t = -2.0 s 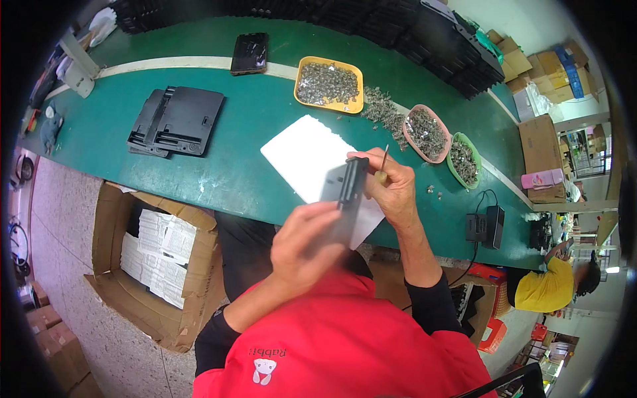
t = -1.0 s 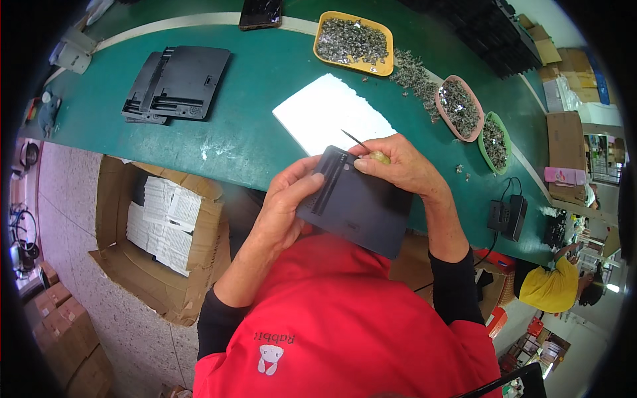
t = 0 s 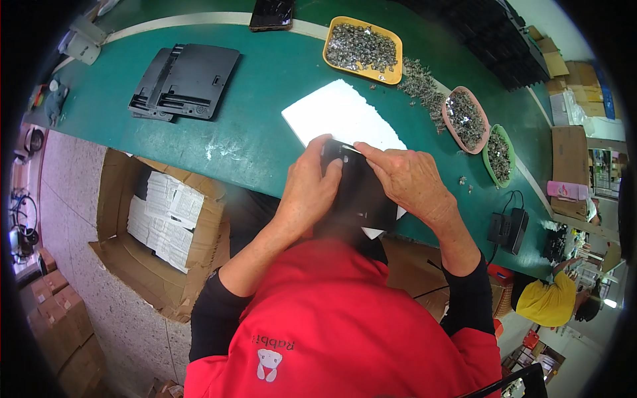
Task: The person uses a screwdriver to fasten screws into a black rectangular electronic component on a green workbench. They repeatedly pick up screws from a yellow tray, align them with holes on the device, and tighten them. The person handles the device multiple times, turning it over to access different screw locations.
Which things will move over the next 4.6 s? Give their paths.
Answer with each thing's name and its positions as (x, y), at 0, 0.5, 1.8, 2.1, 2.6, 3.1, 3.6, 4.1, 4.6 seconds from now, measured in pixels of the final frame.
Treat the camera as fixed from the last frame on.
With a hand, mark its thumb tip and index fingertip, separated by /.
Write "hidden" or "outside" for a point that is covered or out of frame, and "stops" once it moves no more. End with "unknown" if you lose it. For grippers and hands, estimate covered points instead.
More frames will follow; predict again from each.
right hand: (375, 164)/(363, 149) (376, 164)/(364, 156) (380, 170)/(364, 158) (375, 175)/(366, 162) (371, 164)/(370, 164) (373, 157)/(363, 150) stops

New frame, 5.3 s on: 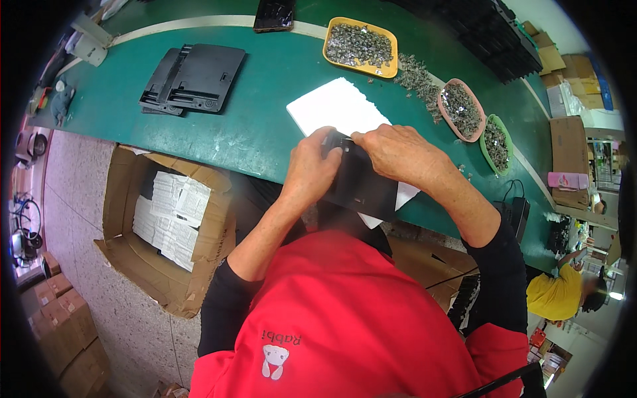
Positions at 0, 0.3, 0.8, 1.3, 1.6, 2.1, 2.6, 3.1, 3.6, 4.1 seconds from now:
black plastic panel: (358, 179) (355, 172) (346, 170) (322, 120) (320, 121) (321, 122) stops
yellow-handled screwdriver: (367, 142) (365, 138) (384, 134) (395, 134) (408, 133) (412, 139) (404, 130) (397, 133) (402, 128) (401, 138)
left hand: (334, 150)/(331, 131) (333, 146)/(331, 126) (327, 146)/(328, 126) (344, 159)/(362, 137) (351, 159)/(353, 138) (353, 155)/(354, 139) (356, 158)/(357, 141) (356, 154)/(355, 140) (351, 157)/(352, 134) (329, 172)/(319, 143)
right hand: (375, 148)/(363, 141) (369, 144)/(361, 140) (381, 136)/(370, 129) (389, 133)/(379, 139) (400, 128)/(386, 126) (394, 139)/(392, 134) (388, 129)/(381, 130) (378, 135)/(376, 133) (379, 130)/(380, 132) (383, 142)/(382, 149)

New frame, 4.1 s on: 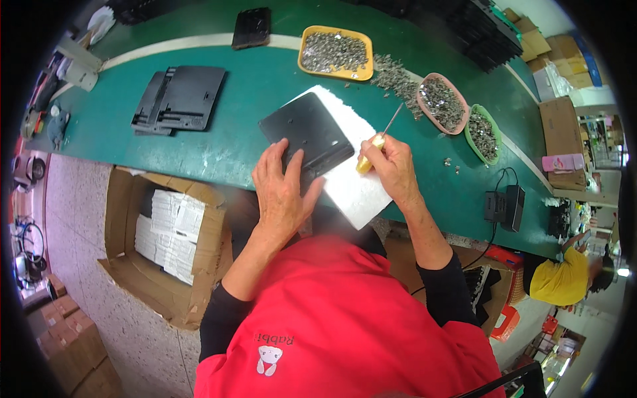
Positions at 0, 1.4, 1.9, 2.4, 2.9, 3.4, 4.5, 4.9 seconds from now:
black plastic panel: (307, 135) (402, 86) (468, 61) (480, 11) (447, 1) hidden hidden hidden
black plastic panel: (191, 99) (191, 99) (191, 99) (191, 99) (191, 99) (187, 99) (358, 194) (365, 171)
yellow-handled screwdriver: (379, 139) hidden (499, 109) (494, 28) (483, 42) (465, 64) (458, 169) (459, 176)
left hand: (313, 180)/(299, 154) (412, 129)/(423, 106) (451, 107)/(478, 69) (360, 154)/(365, 129) (356, 151)/(360, 128) (219, 113)/(181, 95) (300, 208)/(368, 191) (309, 168)/(355, 132)
right hand: (362, 145)/(363, 153) (420, 143)/(433, 121) (487, 88)/(483, 94) (492, 15)/(491, 17) (479, 17)/(480, 18) (458, 47)/(451, 51) (453, 168)/(453, 164) (450, 172)/(453, 170)

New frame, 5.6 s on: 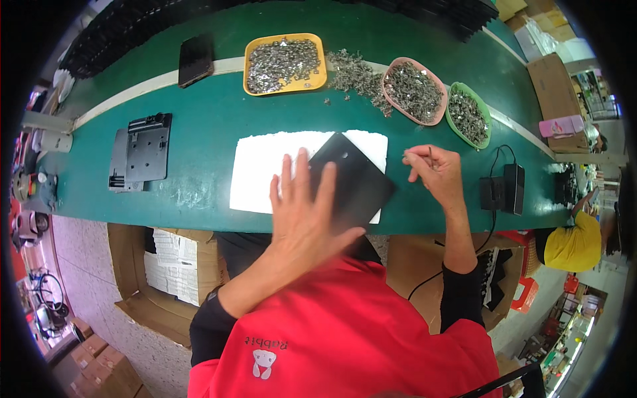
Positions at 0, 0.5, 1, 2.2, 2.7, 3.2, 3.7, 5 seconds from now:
black plastic panel: (343, 187) (341, 182) (337, 180) (338, 180) (341, 179) (343, 183) (343, 185) (338, 175)
yellow-handled screwdriver: (432, 162) (372, 137) (371, 152) (373, 136) (373, 126) (374, 126) (369, 124) (341, 153)
small metal clip: (405, 157) (345, 134) (343, 140) hidden hidden hidden hidden hidden
left hand: (350, 228)/(328, 164) (362, 228)/(338, 164) (365, 230)/(341, 164) (366, 230)/(339, 167) (363, 226)/(338, 163) (362, 221)/(337, 160) (352, 198)/(335, 158) (342, 189)/(313, 149)
right hand: (409, 158)/(406, 154) (352, 139)/(352, 134) (353, 145)/(355, 138) (349, 141)/(357, 139) (348, 142)/(352, 137) (351, 141)/(351, 135) (354, 143)/(352, 137) (349, 172)/(332, 137)

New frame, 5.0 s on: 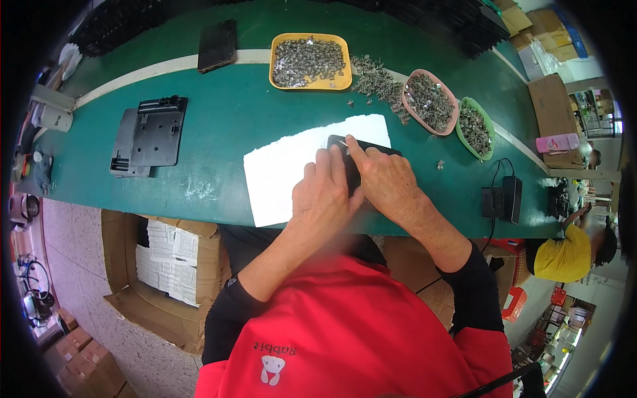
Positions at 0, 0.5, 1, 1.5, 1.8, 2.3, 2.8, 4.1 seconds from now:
right hand: (365, 174)/(352, 138) (366, 180)/(358, 137) (366, 173)/(358, 139) (366, 179)/(359, 141) (366, 163)/(357, 136) (365, 166)/(350, 132) (350, 165)/(353, 156) (373, 162)/(354, 133)

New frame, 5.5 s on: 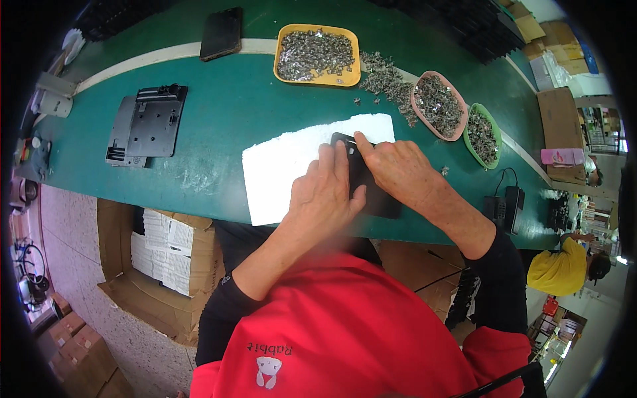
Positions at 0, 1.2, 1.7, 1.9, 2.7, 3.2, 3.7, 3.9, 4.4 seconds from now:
yellow-handled screwdriver: (369, 146) (367, 140) (370, 142) (370, 142) (366, 140) (365, 137) (360, 139) (366, 138) (361, 90)
right hand: (377, 160)/(366, 139) (371, 152)/(371, 145) (375, 152)/(374, 146) (374, 154)/(376, 149) (368, 147)/(368, 148) (366, 145)/(366, 145) (357, 153)/(357, 149) (364, 145)/(361, 141) (358, 97)/(359, 95)

